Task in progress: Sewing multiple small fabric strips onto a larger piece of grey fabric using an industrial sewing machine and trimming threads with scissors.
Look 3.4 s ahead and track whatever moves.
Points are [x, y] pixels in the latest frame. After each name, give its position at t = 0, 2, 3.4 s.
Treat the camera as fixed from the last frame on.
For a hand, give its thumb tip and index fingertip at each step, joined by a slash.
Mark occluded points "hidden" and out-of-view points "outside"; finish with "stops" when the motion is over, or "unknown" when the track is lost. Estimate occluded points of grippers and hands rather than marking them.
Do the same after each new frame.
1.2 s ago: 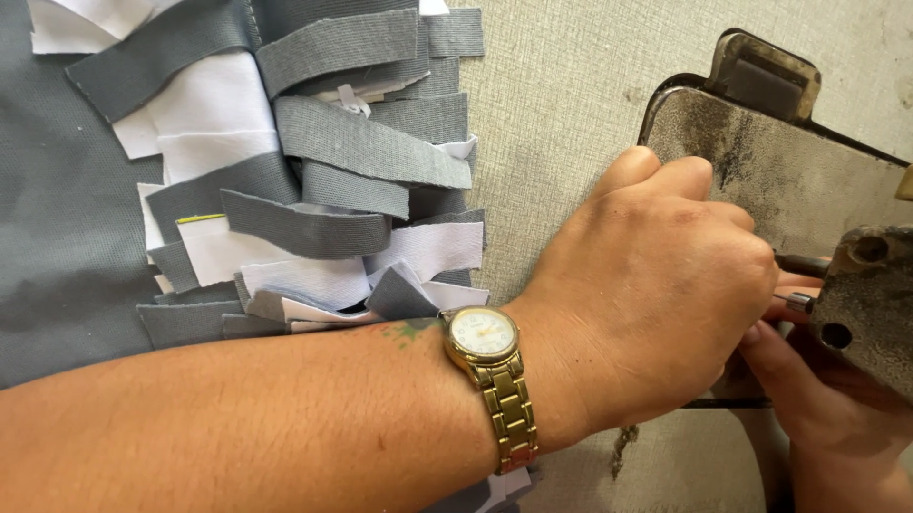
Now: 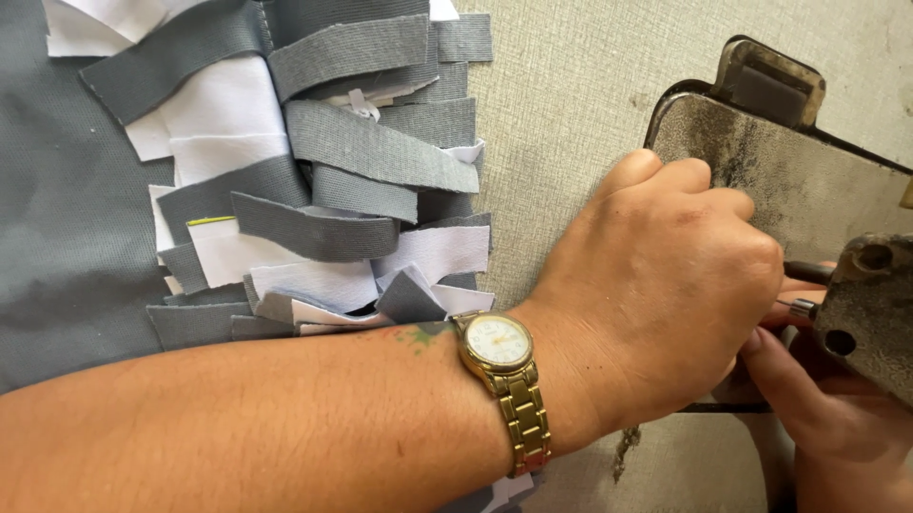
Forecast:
left hand: [726, 305]/[725, 317] [781, 287]/[740, 306] [697, 417]/[702, 430]
right hand: [752, 324]/[745, 310] [781, 322]/[783, 292] outside

